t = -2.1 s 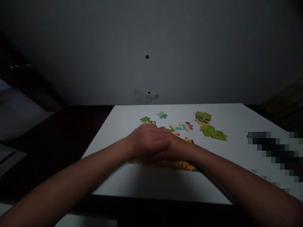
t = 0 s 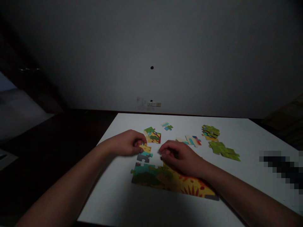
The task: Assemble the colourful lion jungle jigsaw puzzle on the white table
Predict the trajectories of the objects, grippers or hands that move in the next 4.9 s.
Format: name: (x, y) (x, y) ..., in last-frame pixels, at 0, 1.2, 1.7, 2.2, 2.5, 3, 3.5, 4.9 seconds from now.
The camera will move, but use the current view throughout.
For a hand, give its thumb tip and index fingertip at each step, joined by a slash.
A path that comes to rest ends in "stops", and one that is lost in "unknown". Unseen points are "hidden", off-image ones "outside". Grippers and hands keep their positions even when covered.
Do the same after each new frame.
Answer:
yellow, teal and grey puzzle piece: (145, 154) (145, 154) (150, 148) (152, 148) (151, 149) (159, 153) (161, 154) (148, 158)
green puzzle piece with dark stripes: (211, 131) hidden hidden (207, 129) (205, 128) (205, 128) (206, 130) (220, 147)
left hand: (140, 153)/(143, 149) (141, 152)/(144, 148) (143, 147)/(145, 143) (144, 146)/(145, 141) (144, 146)/(146, 141) (149, 150)/(152, 144) (148, 149)/(150, 143) (144, 144)/(146, 143)
right hand: (162, 158)/(160, 155) (185, 136)/(181, 131) unknown

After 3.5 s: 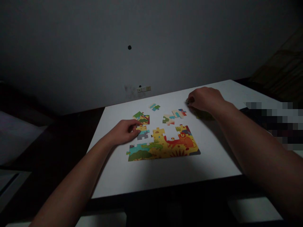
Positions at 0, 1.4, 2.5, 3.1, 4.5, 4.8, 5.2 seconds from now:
yellow, teal and grey puzzle piece: (143, 132) (128, 138) stops
orange, yellow and red puzzle piece: hidden (144, 136) (146, 135) (135, 139) (135, 130) stops
green puzzle piece with dark stripes: (191, 102) (201, 113) (201, 113) (201, 113) hidden hidden hidden
light blue elephant puzzle piece with yellow edge: hidden (191, 104) (191, 104) (191, 104) (189, 100) (176, 113) (169, 126)
left hand: (140, 132)/(141, 127) (136, 129)/(138, 128) (147, 134)/(147, 129) (138, 136)/(140, 137) (135, 124)/(139, 122) stops
right hand: (192, 104)/(190, 101) (164, 119)/(161, 119) (163, 124)/(160, 125) (162, 126)/(159, 125) (181, 100)/(184, 95) (168, 108)/(168, 104) (159, 120)/(156, 118)

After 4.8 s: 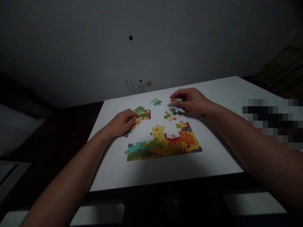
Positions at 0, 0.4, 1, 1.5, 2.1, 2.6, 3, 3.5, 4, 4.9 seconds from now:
light blue elephant puzzle piece with yellow edge: (178, 108) (171, 122) (171, 125) (168, 117) (167, 118) (168, 118) (167, 118) (166, 113) (176, 99) (161, 114)
right hand: (170, 104)/(170, 99) (160, 115)/(157, 113) (165, 121)/(159, 114) (165, 116)/(162, 110) (165, 101)/(165, 111) (162, 107)/(164, 113) (165, 116)/(162, 112) (163, 110)/(163, 106) (174, 90)/(174, 89) (160, 109)/(162, 105)

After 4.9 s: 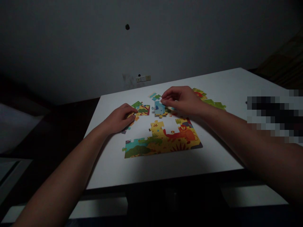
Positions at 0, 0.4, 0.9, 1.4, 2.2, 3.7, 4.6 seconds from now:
tree branch puzzle piece: (143, 110) (143, 110) (143, 110) (143, 110) (143, 110) (139, 116) (138, 118)
left hand: (136, 117)/(138, 114) (135, 117)/(137, 114) (135, 116)/(138, 114) (135, 117)/(138, 114) (135, 116)/(137, 114) (141, 122)/(142, 110) (145, 125)/(144, 113)
right hand: (158, 104)/(161, 100) (158, 109)/(158, 107) (160, 113)/(155, 109) (161, 114)/(156, 109) (160, 111)/(155, 110) (184, 95)/(180, 94) (176, 97)/(175, 91)

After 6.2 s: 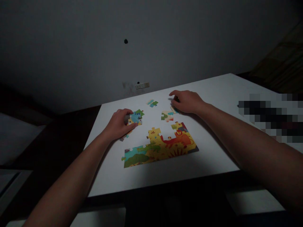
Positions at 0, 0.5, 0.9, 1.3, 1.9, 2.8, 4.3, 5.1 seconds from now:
blue elephant puzzle piece: (135, 118) (146, 122) (145, 122) (150, 120) (152, 122) (153, 123) stops
left hand: (136, 123)/(133, 114) (141, 123)/(140, 119) (141, 125)/(142, 119) (147, 123)/(147, 114) (149, 125)/(150, 114) (150, 131)/(153, 129) (147, 135)/(152, 131) (147, 135)/(152, 130)
right hand: (172, 102)/(170, 95) (172, 103)/(170, 100) (171, 104)/(169, 102) (170, 105)/(168, 103) stops

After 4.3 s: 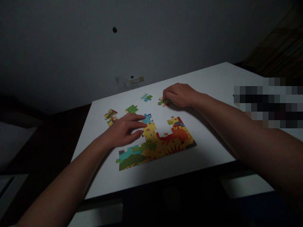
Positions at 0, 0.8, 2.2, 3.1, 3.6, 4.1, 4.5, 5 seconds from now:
left hand: (142, 132)/(147, 127) (142, 132)/(147, 126) (142, 132)/(147, 126) (148, 138)/(157, 122) (149, 137)/(156, 121) (149, 136)/(153, 120) stops

